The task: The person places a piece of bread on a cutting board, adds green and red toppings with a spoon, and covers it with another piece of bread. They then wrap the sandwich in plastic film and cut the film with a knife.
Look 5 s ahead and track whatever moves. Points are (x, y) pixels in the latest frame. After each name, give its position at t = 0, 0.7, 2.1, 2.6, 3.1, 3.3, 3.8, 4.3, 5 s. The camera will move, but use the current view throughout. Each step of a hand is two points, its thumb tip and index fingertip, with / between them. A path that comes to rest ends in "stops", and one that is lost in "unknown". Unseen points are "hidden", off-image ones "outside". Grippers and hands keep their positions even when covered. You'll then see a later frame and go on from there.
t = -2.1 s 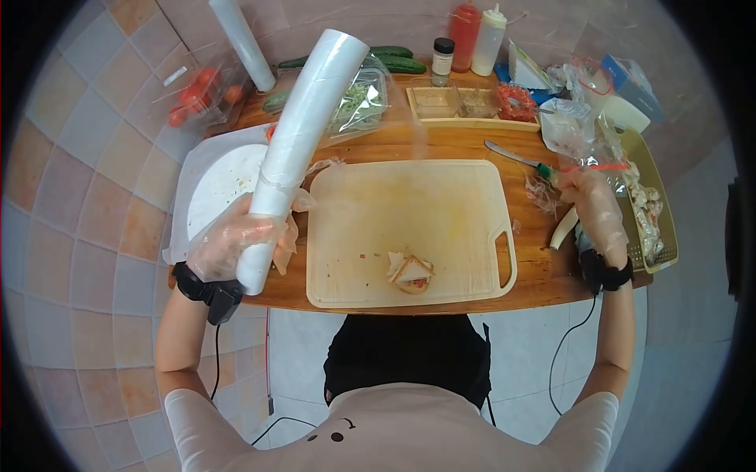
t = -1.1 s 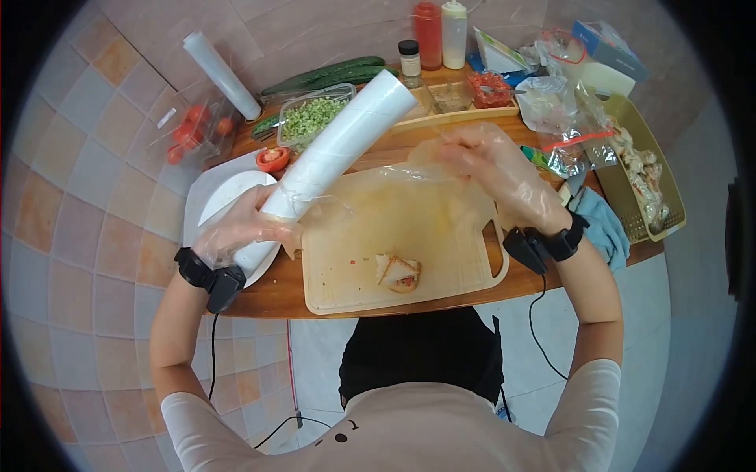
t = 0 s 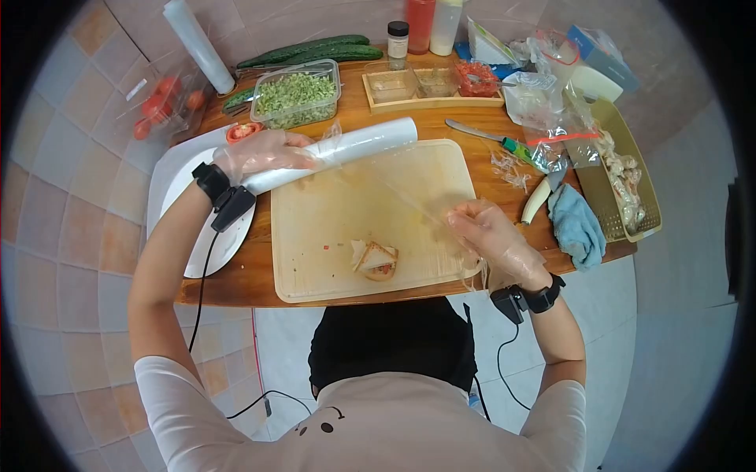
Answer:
large roll of plastic film: (325, 153) (341, 144) (345, 149) stops
small sandwich: (374, 260) (374, 260) (379, 259) (379, 254) (428, 202) (426, 209) (424, 209) (417, 206) (402, 197)
left hand: (313, 168)/(311, 157) (325, 140)/(320, 132) (376, 274)/(390, 235) (376, 269)/(392, 234) (422, 218)/(436, 184) (422, 224)/(436, 186) (422, 223)/(432, 191) (409, 225)/(423, 181) (414, 203)/(406, 200)
right hand: (447, 217)/(446, 230) (448, 227)/(448, 234) (450, 265)/(452, 231) (453, 272)/(458, 232) (450, 274)/(457, 254) (452, 271)/(457, 251) (445, 273)/(448, 250) (444, 274)/(444, 255) (423, 155)/(415, 169)

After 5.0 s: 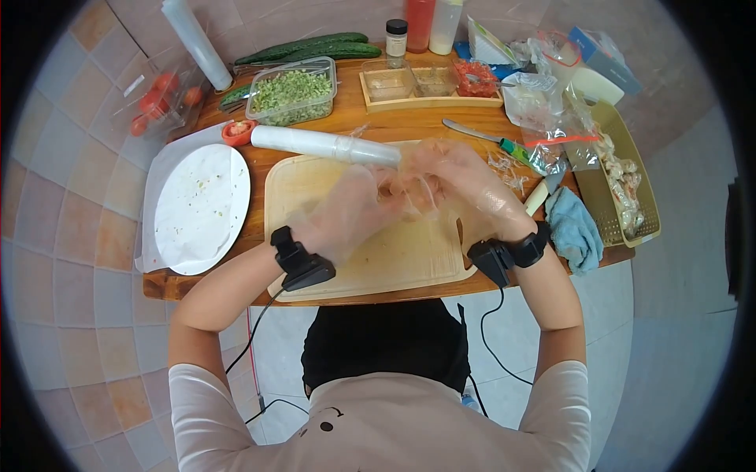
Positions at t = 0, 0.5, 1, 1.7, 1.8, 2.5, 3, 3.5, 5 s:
large roll of plastic film: (327, 145) (327, 145) (327, 145) (341, 148) (343, 148) (343, 138) (343, 137) (345, 137) (353, 134)
small sandwich: (396, 197) (399, 206) (394, 200) (397, 195) (396, 194) (395, 192) (399, 177) (397, 167) (407, 170)
left hand: (407, 203)/(400, 200) (402, 185)/(396, 193) (341, 161)/(342, 126) (369, 148)/(369, 127) (370, 148)/(373, 126) (366, 144)/(366, 122) (362, 145)/(362, 121) (364, 148)/(362, 123) (403, 181)/(418, 161)
right hand: (416, 156)/(408, 169) (422, 207)/(405, 176) (416, 196)/(407, 183) (408, 202)/(404, 190) (403, 194)/(401, 181) (409, 205)/(410, 187) (411, 187)/(415, 179) (397, 178)/(402, 170) (531, 189)/(553, 191)

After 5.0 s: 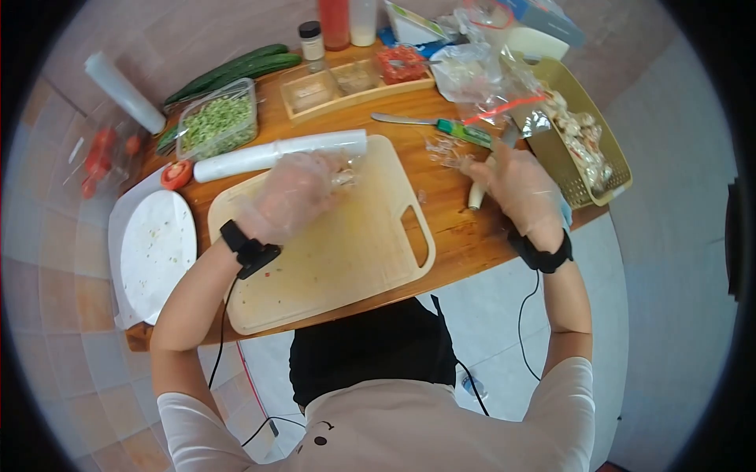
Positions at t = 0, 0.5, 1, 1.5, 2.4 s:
white-handled knife: (493, 160) (513, 173) (422, 157) (353, 133) (486, 170)
left hand: (334, 190)/(346, 166) (278, 209)/(281, 174) (326, 226)/(323, 190) (323, 203)/(323, 165) (308, 159)/(308, 120)
right hand: (475, 168)/(501, 164) (516, 192)/(528, 166) (456, 183)/(461, 169) (390, 137)/(400, 124) (509, 185)/(522, 179)

